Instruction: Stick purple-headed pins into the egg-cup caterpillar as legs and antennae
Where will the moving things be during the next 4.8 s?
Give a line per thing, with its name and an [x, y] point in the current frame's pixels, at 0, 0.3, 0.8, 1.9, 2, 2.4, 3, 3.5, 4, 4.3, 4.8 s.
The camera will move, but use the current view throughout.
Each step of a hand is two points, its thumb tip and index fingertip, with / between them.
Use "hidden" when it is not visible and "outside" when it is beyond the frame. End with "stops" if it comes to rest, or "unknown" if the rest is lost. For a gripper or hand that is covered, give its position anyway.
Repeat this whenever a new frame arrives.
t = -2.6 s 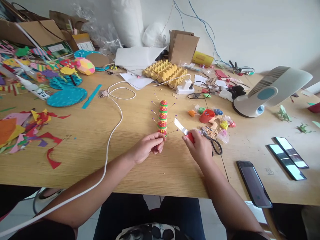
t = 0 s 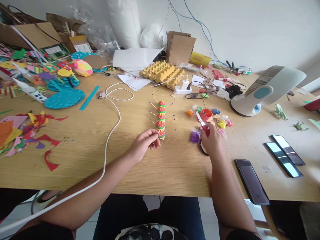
red-handled knife: [204, 126] [213, 138] [221, 140] [218, 144] stops
left hand: [159, 134]/[158, 136] [159, 134]/[158, 137] [158, 134]/[158, 136] [148, 130]/[150, 130] [149, 131]/[150, 131] [151, 132]/[152, 132] [152, 132]/[153, 133] stops
right hand: [202, 130]/[204, 128] [210, 139]/[212, 139] [218, 139]/[222, 137] [173, 133]/[182, 126] [172, 132]/[180, 126] [160, 137]/[160, 130] stops

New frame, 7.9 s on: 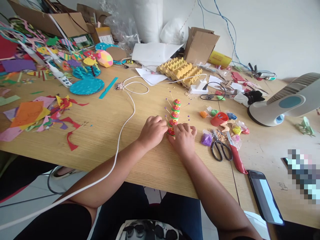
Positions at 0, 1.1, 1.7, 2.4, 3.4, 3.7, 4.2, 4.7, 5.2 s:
left hand: [166, 129]/[164, 133] [166, 129]/[164, 134] [163, 130]/[167, 126] stops

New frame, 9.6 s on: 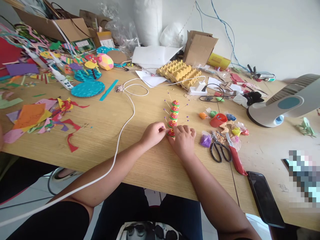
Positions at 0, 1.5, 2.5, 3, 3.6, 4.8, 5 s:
left hand: [169, 129]/[163, 133] [168, 129]/[163, 134] [163, 131]/[166, 127] [169, 130]/[163, 134] [168, 131]/[165, 132] stops

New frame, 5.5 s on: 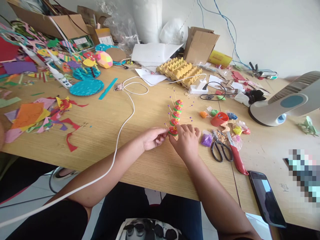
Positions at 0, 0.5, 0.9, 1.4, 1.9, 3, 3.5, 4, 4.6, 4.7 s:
left hand: [170, 129]/[167, 132] [169, 131]/[167, 132] [167, 133]/[167, 131] [166, 132]/[166, 128] [166, 132]/[166, 131] [167, 130]/[163, 132] [167, 131]/[165, 130] [165, 132]/[164, 127] [164, 127]/[164, 122] [164, 128]/[164, 122]
right hand: [172, 134]/[175, 131] [172, 134]/[175, 131] [172, 133]/[175, 131] [171, 135]/[175, 132] [171, 136]/[174, 133] [171, 136]/[174, 133] [171, 136]/[174, 132] [173, 132]/[179, 126] [170, 136]/[173, 127] [171, 137]/[173, 129]

